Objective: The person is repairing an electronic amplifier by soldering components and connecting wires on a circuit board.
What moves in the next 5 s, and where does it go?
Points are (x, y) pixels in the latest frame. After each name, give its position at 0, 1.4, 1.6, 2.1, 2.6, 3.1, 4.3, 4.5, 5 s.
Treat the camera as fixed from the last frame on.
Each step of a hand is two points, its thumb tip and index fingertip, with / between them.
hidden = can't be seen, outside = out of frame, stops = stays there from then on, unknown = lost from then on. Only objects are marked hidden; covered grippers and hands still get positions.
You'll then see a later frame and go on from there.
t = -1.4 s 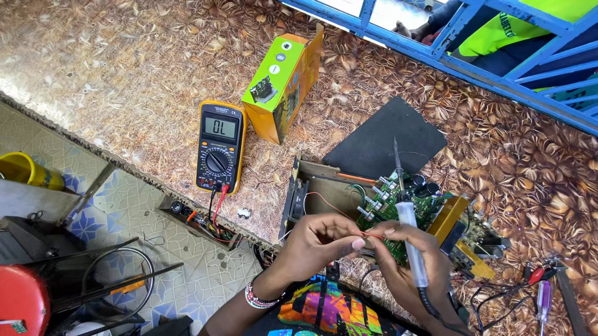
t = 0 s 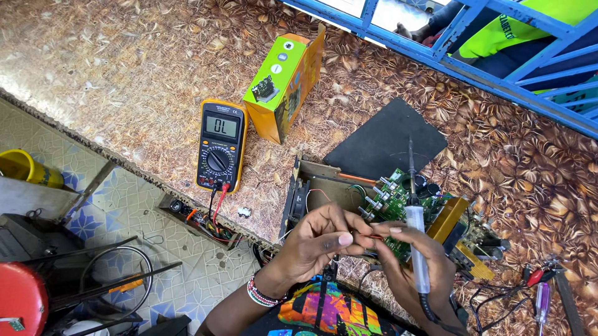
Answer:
soldering iron with translucent handle: (414, 217) (411, 231) (436, 225) (408, 223) (469, 248) outside outside outside outside
thin red wire: (369, 235) (365, 245) (364, 248) (376, 242) (361, 242) (368, 242) (395, 260) (396, 260) (395, 250)
left hand: (349, 238)/(344, 236) (352, 245)/(348, 246) (351, 241)/(343, 241) (350, 241)/(345, 240) (352, 247)/(346, 248) (349, 249)/(343, 246) (351, 267)/(345, 263) (352, 267)/(346, 263) (357, 267)/(348, 266)
right hand: (372, 247)/(396, 229) (383, 261)/(385, 253) (406, 256)/(407, 240) (382, 254)/(391, 242) (482, 281)/(481, 249) outside outside outside outside

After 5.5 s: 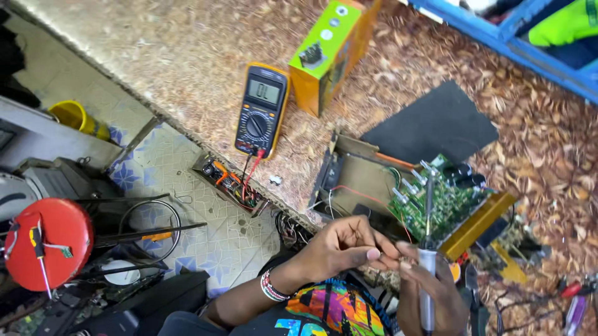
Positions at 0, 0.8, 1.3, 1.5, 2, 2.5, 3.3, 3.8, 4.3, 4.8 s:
soldering iron with translucent handle: (427, 257) (444, 230) (440, 233) (439, 233) (433, 235) (450, 239) (442, 248) (458, 256) (434, 254) (414, 242)
thin red wire: (402, 229) (400, 228) (401, 231) (398, 232) (401, 231) (406, 231) (396, 245) (409, 235) (405, 241) (387, 236)
left hand: (377, 253)/(369, 252) (382, 239)/(381, 237) (382, 239)/(380, 238) (375, 235)/(376, 234) (373, 242)/(365, 243) (378, 253)/(374, 252) (383, 268)/(386, 261) (379, 247)/(368, 245) (374, 246)/(369, 246) (375, 249)/(380, 249)
right hand: (407, 271)/(405, 264) (425, 252)/(410, 237) (409, 240)/(407, 240) (406, 242)/(406, 238) (407, 251)/(407, 236) (426, 241)/(414, 235) (405, 264)/(404, 251) (445, 259)/(425, 245) (404, 269)/(411, 233) (385, 274)/(382, 248)

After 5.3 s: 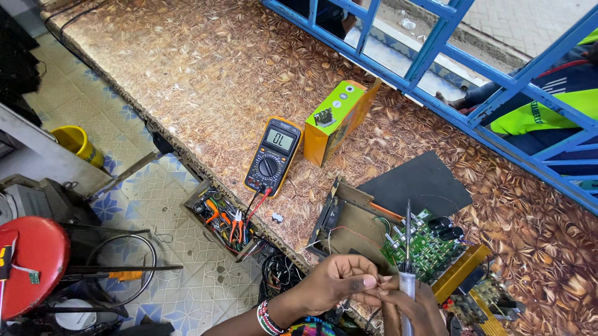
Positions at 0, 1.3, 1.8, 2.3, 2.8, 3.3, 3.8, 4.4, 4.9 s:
soldering iron with translucent handle: (407, 280) (410, 286) (403, 285) (404, 281) (434, 294) (468, 312) (454, 308) (413, 312) (446, 335)
thin red wire: (383, 274) (382, 279) (382, 276) (381, 276) (401, 279) (403, 275) (405, 278) stops
left hand: (372, 281)/(379, 278) (376, 293)/(377, 289) (372, 282)/(375, 283) (374, 283)/(376, 284) (372, 276)/(364, 277) (365, 275)/(362, 277) (369, 276)/(367, 277) (373, 281)/(369, 282) (375, 279)/(371, 281)
right hand: (380, 324)/(378, 287) (379, 333)/(385, 288) (381, 311)/(381, 288) (378, 302)/(382, 279) (440, 289)/(410, 293) (474, 309)/(450, 310) (450, 313)/(420, 311) outside outside

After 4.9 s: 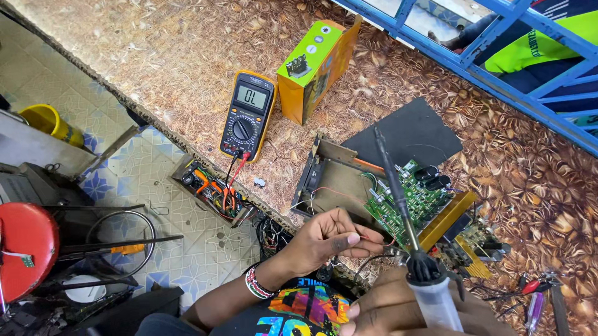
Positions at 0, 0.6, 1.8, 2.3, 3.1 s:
soldering iron with translucent handle: (430, 285) (436, 246) (445, 260) stops
thin red wire: (389, 237) (379, 222) (373, 220) stops
left hand: (357, 237)/(354, 239) (341, 222)/(334, 223) stops
right hand: outside (428, 259)/(442, 244) (460, 259)/(475, 258) (468, 257)/(480, 259) (467, 256)/(480, 257)

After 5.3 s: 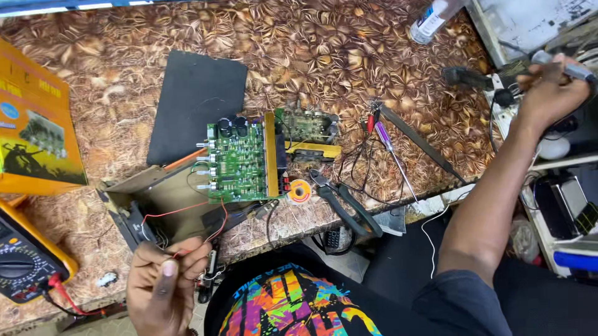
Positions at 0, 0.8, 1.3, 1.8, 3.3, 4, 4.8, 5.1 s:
thin red wire: (224, 213) (219, 217) (206, 221) (182, 260) (200, 273) (216, 232) (237, 208) (239, 210)
thin white wire: hidden hidden hidden hidden hidden (176, 308) (230, 259) (226, 265)
left hand: (174, 263)/(168, 266) (185, 263)/(181, 267) (172, 270)/(174, 275) (184, 283)/(184, 282) (203, 284)/(199, 280) (142, 296)/(146, 288) (221, 277)/(219, 269) (216, 279)/(217, 275)
right hand: (562, 56)/(553, 60) (477, 117)/(478, 109) (309, 227)/(301, 221) (190, 275)/(182, 270) (206, 276)/(203, 268) (226, 255)/(226, 249) (248, 244)/(245, 244) (252, 251)/(246, 252)

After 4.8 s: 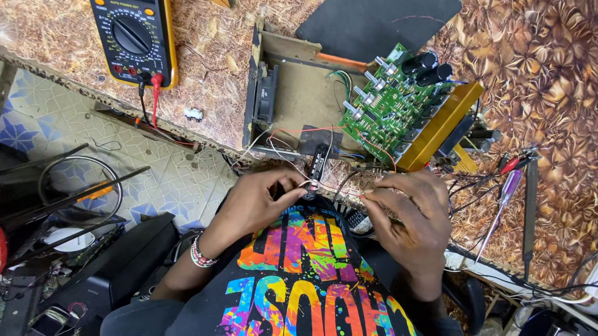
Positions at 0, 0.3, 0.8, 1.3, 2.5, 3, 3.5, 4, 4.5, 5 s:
thin red wire: (385, 155) (382, 157) (381, 170) (355, 166) (313, 131) (285, 130) (284, 134) (300, 129) (299, 127) (295, 125)
thin white wire: (327, 188) (315, 188) (324, 151) (332, 173) (308, 175) (305, 185) (305, 188) (297, 182) (289, 193) (286, 191)
small piece of black insulation: hidden hidden hidden hidden hidden hidden (351, 125) (325, 163) (327, 166) (318, 166)
left hand: (301, 192)/(302, 184) (303, 194)/(302, 189) (323, 173)/(316, 172) (323, 183)/(328, 178) (305, 168)/(310, 163) (320, 186)/(319, 181) (312, 183)/(304, 179) (298, 166)/(290, 168) (295, 167)/(288, 167) (292, 164)/(286, 166)
right hand: (364, 193)/(365, 192) (361, 201)/(359, 199) (355, 208)/(355, 209) (339, 231)/(339, 203) (319, 176)/(316, 164) (307, 96)/(325, 63) (324, 120)/(323, 91) (349, 173)/(337, 159) (337, 174)/(328, 159) (330, 173)/(324, 162)

